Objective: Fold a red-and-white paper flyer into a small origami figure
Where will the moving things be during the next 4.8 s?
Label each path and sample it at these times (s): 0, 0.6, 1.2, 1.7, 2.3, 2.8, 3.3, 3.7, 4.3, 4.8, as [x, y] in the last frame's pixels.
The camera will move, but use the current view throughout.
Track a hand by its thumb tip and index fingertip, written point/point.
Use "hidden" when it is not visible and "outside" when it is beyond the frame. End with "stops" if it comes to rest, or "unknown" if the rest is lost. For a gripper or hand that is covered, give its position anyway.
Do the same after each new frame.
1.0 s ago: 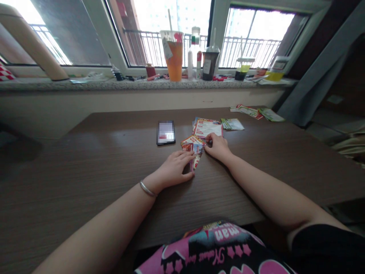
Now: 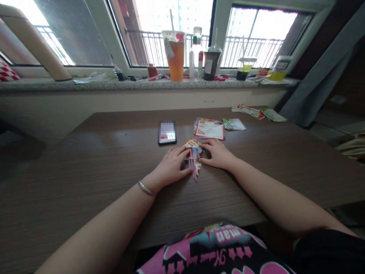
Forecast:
left hand: [192, 170]/[192, 152] [192, 170]/[190, 152] [191, 170]/[187, 151] [190, 167]/[185, 144] [181, 153]/[181, 147] [182, 169]/[185, 156] [182, 170]/[187, 161] [185, 168]/[196, 168] [190, 173]/[200, 169] [191, 173]/[203, 166]
right hand: [199, 160]/[199, 146] [207, 142]/[203, 150] [206, 166]/[201, 152] [205, 167]/[199, 148] [205, 167]/[200, 148] [205, 167]/[199, 147] [206, 166]/[200, 154] [206, 166]/[202, 157] [203, 157]/[202, 155] [202, 152]/[202, 149]

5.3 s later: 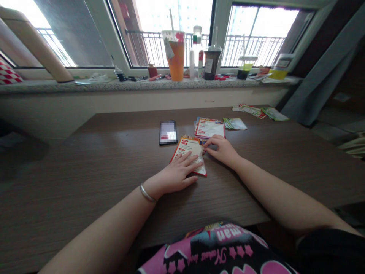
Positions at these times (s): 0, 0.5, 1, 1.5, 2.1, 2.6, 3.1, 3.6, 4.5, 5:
left hand: [196, 179]/[203, 164] [196, 179]/[201, 162] [195, 178]/[195, 157] [193, 172]/[194, 156] [193, 171]/[193, 155] [191, 169]/[193, 153] [191, 168]/[194, 144] [193, 164]/[189, 138] [191, 155]/[188, 151] [191, 155]/[192, 154]
right hand: [205, 149]/[204, 148] [204, 149]/[204, 150] [205, 149]/[203, 142] [207, 149]/[205, 148] [205, 154]/[204, 153] [206, 149]/[204, 145] [204, 149]/[207, 148] [202, 152]/[200, 152] [200, 154]/[199, 151] [201, 153]/[202, 156]

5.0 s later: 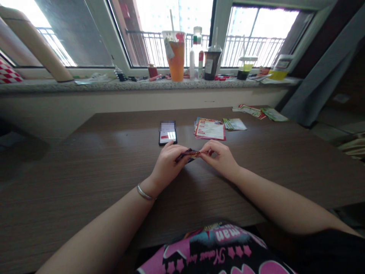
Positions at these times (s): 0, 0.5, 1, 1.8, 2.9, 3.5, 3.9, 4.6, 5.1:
red-and-white folded paper flyer: [190, 155] [188, 151] [190, 149] [194, 150] [192, 149] stops

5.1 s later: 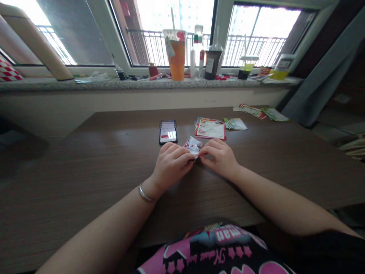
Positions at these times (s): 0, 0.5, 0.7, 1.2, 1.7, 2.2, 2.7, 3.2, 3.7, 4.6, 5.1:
red-and-white folded paper flyer: [192, 147] [196, 147] [196, 147] [194, 145] [193, 145] [191, 143] [189, 146] [189, 151] [188, 152] [187, 155] [187, 155]
left hand: [193, 160]/[194, 159] [189, 156]/[188, 156] [184, 152]/[183, 153] [178, 148]/[180, 145] [183, 148]/[180, 144] [178, 149]/[178, 147] [189, 160]/[189, 160] [188, 160]/[188, 161] [190, 169]/[194, 167] [191, 174]/[200, 167] [190, 175]/[198, 173]
right hand: [201, 154]/[200, 156] [204, 153]/[203, 155] [205, 151]/[205, 154] [208, 149]/[208, 151] [203, 152]/[204, 155] [203, 154]/[201, 153] [202, 155]/[200, 156] [202, 164]/[201, 165] [203, 161]/[202, 162] [201, 159]/[200, 158] [202, 155]/[201, 153]

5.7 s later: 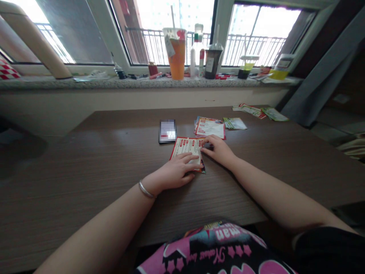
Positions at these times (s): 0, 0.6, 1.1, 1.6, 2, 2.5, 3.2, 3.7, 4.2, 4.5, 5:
left hand: [193, 176]/[204, 168] [195, 178]/[204, 167] [194, 178]/[202, 164] [195, 179]/[200, 161] [195, 179]/[197, 158] [192, 171]/[190, 142] [193, 165]/[187, 134] [192, 160]/[190, 145] [192, 156]/[188, 144] [193, 156]/[192, 151] [193, 156]/[192, 149]
right hand: [202, 150]/[202, 146] [203, 146]/[202, 147] [204, 148]/[206, 146] [201, 150]/[203, 150] [203, 152]/[205, 151] [204, 150]/[205, 150] [200, 152]/[198, 150] [199, 151]/[199, 150] [197, 155]/[193, 151] stops

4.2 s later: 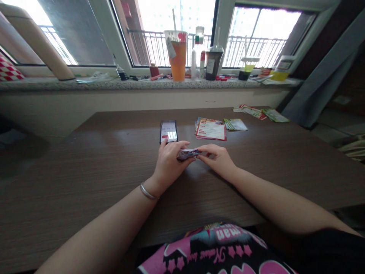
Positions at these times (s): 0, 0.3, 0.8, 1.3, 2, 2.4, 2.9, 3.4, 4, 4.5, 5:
left hand: [193, 157]/[188, 145] [194, 157]/[192, 152] [194, 158]/[193, 150] [192, 154]/[191, 153] [191, 155]/[192, 153] [192, 156]/[193, 154] [190, 154]/[191, 154] [192, 157]/[193, 158] [192, 158]/[193, 160] [192, 159]/[192, 162] [190, 158]/[188, 163]
right hand: [198, 156]/[193, 152] [198, 155]/[193, 153] [199, 155]/[195, 154] [201, 153]/[197, 154] [201, 154]/[200, 154] [200, 155]/[200, 156] [203, 154]/[201, 154] [201, 156]/[198, 158] stops

